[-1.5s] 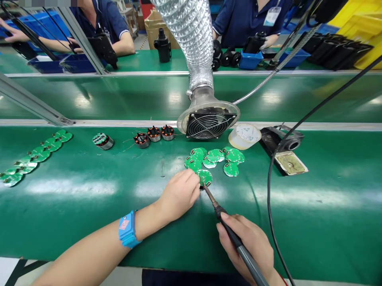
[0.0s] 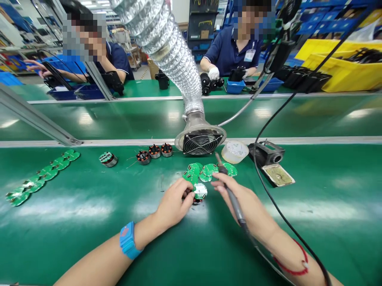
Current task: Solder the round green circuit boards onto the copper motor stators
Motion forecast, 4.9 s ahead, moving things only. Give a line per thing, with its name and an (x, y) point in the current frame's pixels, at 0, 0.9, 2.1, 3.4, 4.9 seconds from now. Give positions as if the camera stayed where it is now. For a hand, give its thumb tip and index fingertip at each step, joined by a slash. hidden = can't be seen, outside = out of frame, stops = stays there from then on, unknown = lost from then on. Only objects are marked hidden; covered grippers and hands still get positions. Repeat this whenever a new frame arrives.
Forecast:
soldering iron: (231, 195) (214, 196) (211, 195) (214, 199) (211, 201)
left hand: (190, 191)/(193, 193) (192, 185)/(190, 186) (199, 207)/(201, 186) (196, 203)/(200, 186) (199, 202)/(198, 185)
right hand: (219, 187)/(210, 175) (204, 195)/(198, 180) (205, 196)/(196, 183) (206, 198)/(195, 185) (207, 201)/(194, 186)

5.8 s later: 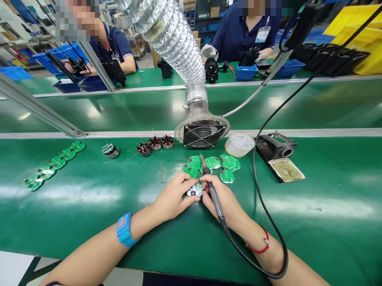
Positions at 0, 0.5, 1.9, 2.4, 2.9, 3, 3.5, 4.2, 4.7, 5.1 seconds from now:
soldering iron: (213, 192) (212, 192) (210, 191) (206, 195) (206, 191) (206, 191) (210, 189) (205, 195) (206, 195) (204, 192)
left hand: (197, 196)/(202, 183) (194, 197)/(196, 184) (190, 187)/(192, 184) (192, 189)/(195, 183) (192, 189)/(197, 183) (192, 188)/(196, 183) (191, 190)/(197, 183) (192, 188)/(193, 188) (195, 184)/(188, 187) (193, 181)/(189, 186)
right hand: (204, 191)/(199, 180) (202, 190)/(198, 179) (200, 188)/(195, 181) (193, 196)/(192, 181) (194, 193)/(192, 186) (193, 194)/(192, 185) (195, 195)/(197, 179) (192, 198)/(191, 186) stops

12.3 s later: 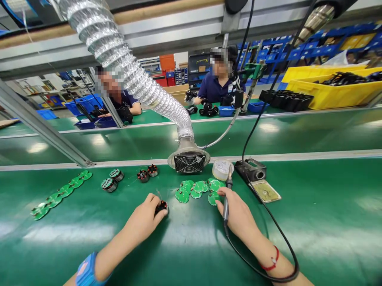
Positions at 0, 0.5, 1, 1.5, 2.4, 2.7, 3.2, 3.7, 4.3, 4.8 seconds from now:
soldering iron: (227, 199) (217, 200) (221, 198) (202, 211) (207, 213) (209, 208) (212, 208) (240, 214) (235, 215) (234, 217)
copper motor stator: (161, 209) (173, 216) (195, 217) (192, 220) (195, 218) stops
round green circuit board: (213, 199) (210, 202) (213, 202) (196, 216) stops
left hand: (162, 209)/(161, 210) (165, 220)/(177, 211) (193, 221)/(193, 209) (193, 237)/(188, 223) (194, 214)/(195, 219) (195, 214)/(195, 218) (192, 211)/(192, 216) stops
right hand: (219, 199)/(216, 191) (216, 208)/(207, 196) (212, 207)/(211, 193) (204, 228)/(188, 208) (200, 220)/(193, 200) (202, 211)/(195, 203) (204, 208)/(198, 199) (229, 209)/(220, 204) (220, 210)/(215, 213) (219, 212)/(215, 214)

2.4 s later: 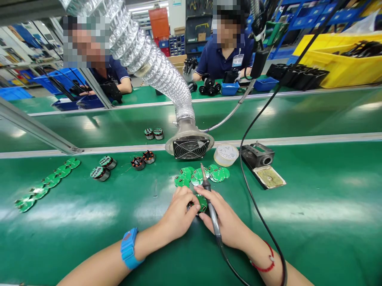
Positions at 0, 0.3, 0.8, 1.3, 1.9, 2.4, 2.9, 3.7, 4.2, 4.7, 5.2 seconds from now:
soldering iron: (211, 204) (214, 200) (218, 200) (252, 208) (246, 210) (246, 212) (242, 221) (214, 203) (207, 200) (209, 203) (215, 202)
left hand: (196, 204)/(197, 210) (197, 203)/(197, 209) (194, 201)/(194, 206) (193, 201)/(194, 205) (193, 202)/(193, 204) (194, 202)/(193, 204) (193, 201)/(193, 204) (193, 201)/(192, 202) (182, 204)/(183, 209) (183, 205)/(193, 207) (194, 201)/(194, 205)
right hand: (203, 211)/(195, 191) (205, 202)/(198, 195) (208, 199)/(202, 190) (238, 202)/(227, 196) (228, 203)/(222, 205) (228, 205)/(222, 208) (224, 208)/(220, 214) (203, 208)/(198, 193) (200, 203)/(192, 190) (202, 206)/(194, 188) (205, 205)/(199, 189)

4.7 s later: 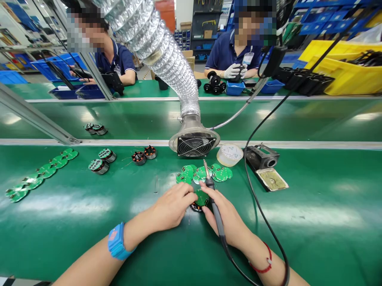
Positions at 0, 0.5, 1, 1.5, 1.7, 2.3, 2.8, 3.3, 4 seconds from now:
soldering iron: (214, 202) (221, 202) (214, 204) (244, 232) (235, 252) (221, 253) (227, 247) (208, 206) (207, 201)
round green circuit board: (202, 198) (204, 199) (201, 199) (202, 198) (201, 197) (201, 198) (201, 198) (200, 198) (196, 191)
left hand: (186, 202)/(197, 205) (197, 200)/(197, 203) (197, 198)/(195, 202) (195, 198)/(193, 203) (195, 199)/(193, 204) (194, 198)/(192, 203) stops
right hand: (206, 205)/(199, 186) (209, 204)/(204, 188) (209, 200)/(199, 195) (233, 227)/(230, 216) (223, 243)/(220, 238) (211, 237)/(207, 233) (216, 235)/(212, 227) (205, 204)/(192, 188) (198, 203)/(192, 183)

